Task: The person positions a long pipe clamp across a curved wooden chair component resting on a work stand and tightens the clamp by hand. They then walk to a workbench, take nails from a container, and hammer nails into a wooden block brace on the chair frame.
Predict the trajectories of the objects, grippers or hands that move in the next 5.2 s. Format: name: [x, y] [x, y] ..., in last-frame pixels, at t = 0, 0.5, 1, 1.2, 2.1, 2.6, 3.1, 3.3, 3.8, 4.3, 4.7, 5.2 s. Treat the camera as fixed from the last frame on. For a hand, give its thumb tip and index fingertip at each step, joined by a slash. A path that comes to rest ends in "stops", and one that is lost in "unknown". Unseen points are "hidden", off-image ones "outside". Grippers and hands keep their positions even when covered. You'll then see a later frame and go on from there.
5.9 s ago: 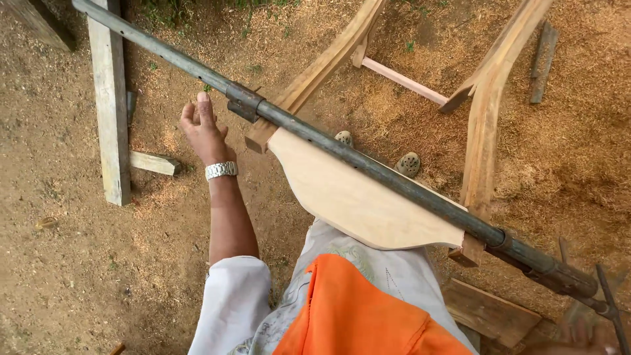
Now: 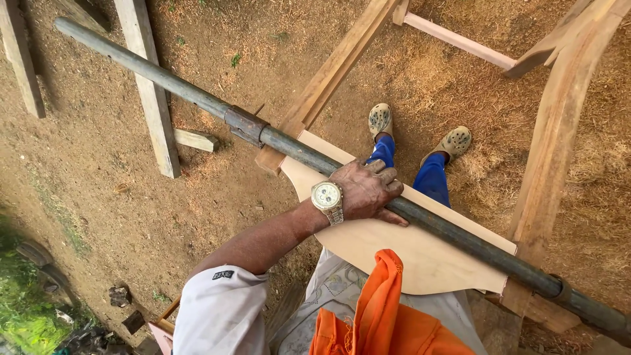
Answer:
long metal pipe clamp: [380, 197] [381, 199] [371, 211] [377, 222] [375, 217] [377, 212] [378, 211] [378, 211] [373, 198] [369, 181] [370, 180] [368, 176]

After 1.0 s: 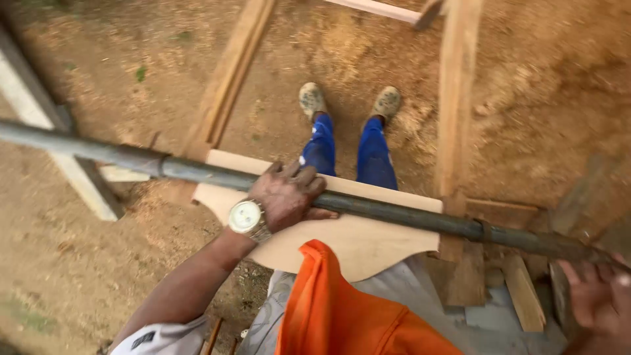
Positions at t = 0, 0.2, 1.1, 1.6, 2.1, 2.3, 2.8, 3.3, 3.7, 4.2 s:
long metal pipe clamp: [320, 199] [328, 209] [324, 205] [324, 200] [326, 198] [325, 198] [316, 188] [307, 172] [309, 171] [308, 165]
right hand: [616, 278]/[605, 259] [624, 281]/[614, 259] [621, 281]/[629, 270] [624, 267]/outside [572, 232]/[595, 253] [592, 229]/[594, 252] [599, 291]/[623, 280] [606, 260]/[612, 256] [599, 241]/outside [580, 226]/outside

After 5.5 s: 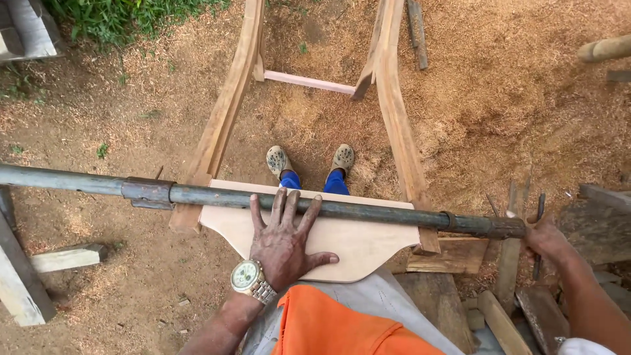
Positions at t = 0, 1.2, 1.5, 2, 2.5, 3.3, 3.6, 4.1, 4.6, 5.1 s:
long metal pipe clamp: [296, 205] [290, 200] [385, 175] [385, 175] [385, 175] hidden hidden hidden hidden hidden
left hand: [338, 256]/[318, 192] [338, 267]/[328, 213] [370, 309]/[385, 259] outside outside/[468, 353] [613, 303]/[608, 290] [628, 311]/[616, 297] outside outside outside

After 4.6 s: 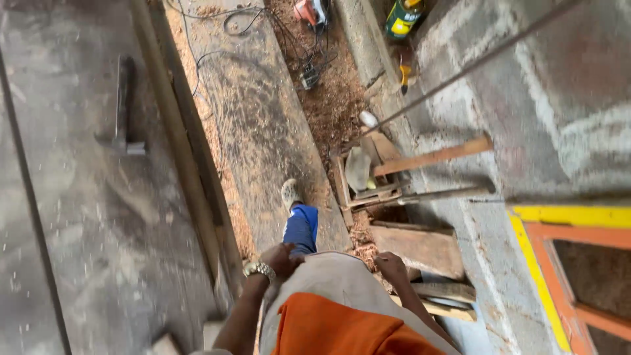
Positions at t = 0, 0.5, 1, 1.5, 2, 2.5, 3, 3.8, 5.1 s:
left hand: [302, 256]/[293, 244] [280, 90]/[274, 81] outside outside outside outside outside outside outside
right hand: [374, 254]/[378, 253] [366, 147]/[367, 149] [358, 30]/[358, 37] [353, 1]/[354, 8] outside outside outside outside outside

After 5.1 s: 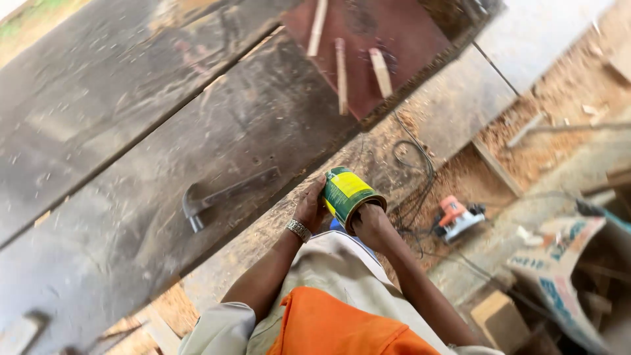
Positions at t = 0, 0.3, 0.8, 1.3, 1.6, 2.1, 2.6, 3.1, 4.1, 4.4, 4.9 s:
open green and yellow tin can: [351, 197] [309, 172] [230, 212] [124, 264] [97, 279] [71, 291] [60, 300] [8, 349] stops
handful of small nails: hidden hidden hidden hidden hidden hidden hidden [54, 298] [39, 319] [30, 325] [36, 326]
left hand: [323, 176]/[338, 178] [271, 173]/[283, 162] [193, 216]/[193, 206] [91, 269]/[106, 257] [81, 273]/[102, 265] [74, 284]/[92, 275] [95, 270]/[114, 274] [58, 300]/[73, 303] [14, 329]/[12, 299] [10, 332]/[7, 300] [6, 336]/outside
right hand: [353, 219]/[350, 211] [329, 191]/[321, 182] [249, 217]/[242, 209] [187, 233]/[182, 228] [166, 242]/[163, 239] [118, 289]/[117, 287] [95, 289]/[98, 287] [50, 294]/[53, 297] [31, 312]/[27, 314] [19, 324]/[8, 329] [15, 329]/[6, 331]

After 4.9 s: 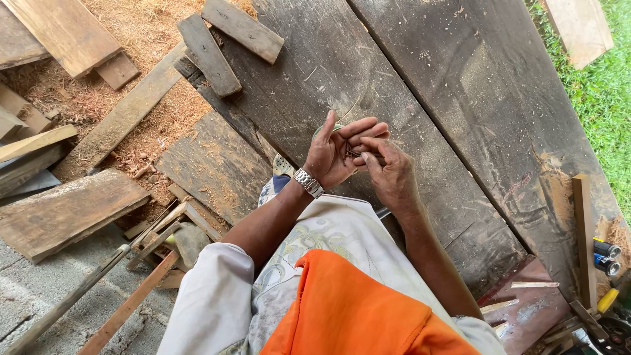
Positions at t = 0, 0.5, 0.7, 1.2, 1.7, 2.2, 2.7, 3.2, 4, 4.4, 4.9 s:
handful of small nails: [347, 150] [348, 148] [347, 147] [350, 146] [351, 150] [347, 149] [327, 145] [326, 145] [324, 146] [322, 151] [334, 153]
left hand: [328, 110]/[375, 119] [328, 106]/[377, 117] [328, 105]/[377, 115] [329, 103]/[377, 114] [337, 107]/[382, 122] [326, 108]/[370, 115] [312, 107]/[349, 110] [337, 130]/[346, 135] [322, 129]/[325, 132] [324, 132]/[323, 134] [339, 133]/[343, 131]
right hand: [365, 155]/[360, 141] [372, 153]/[371, 143] [378, 154]/[377, 143] [378, 153]/[368, 148] [362, 157]/[366, 152] [364, 155]/[364, 154] [365, 155]/[363, 153] [369, 153]/[363, 151] [362, 156]/[366, 153] [352, 161]/[357, 147] [336, 171]/[340, 163]

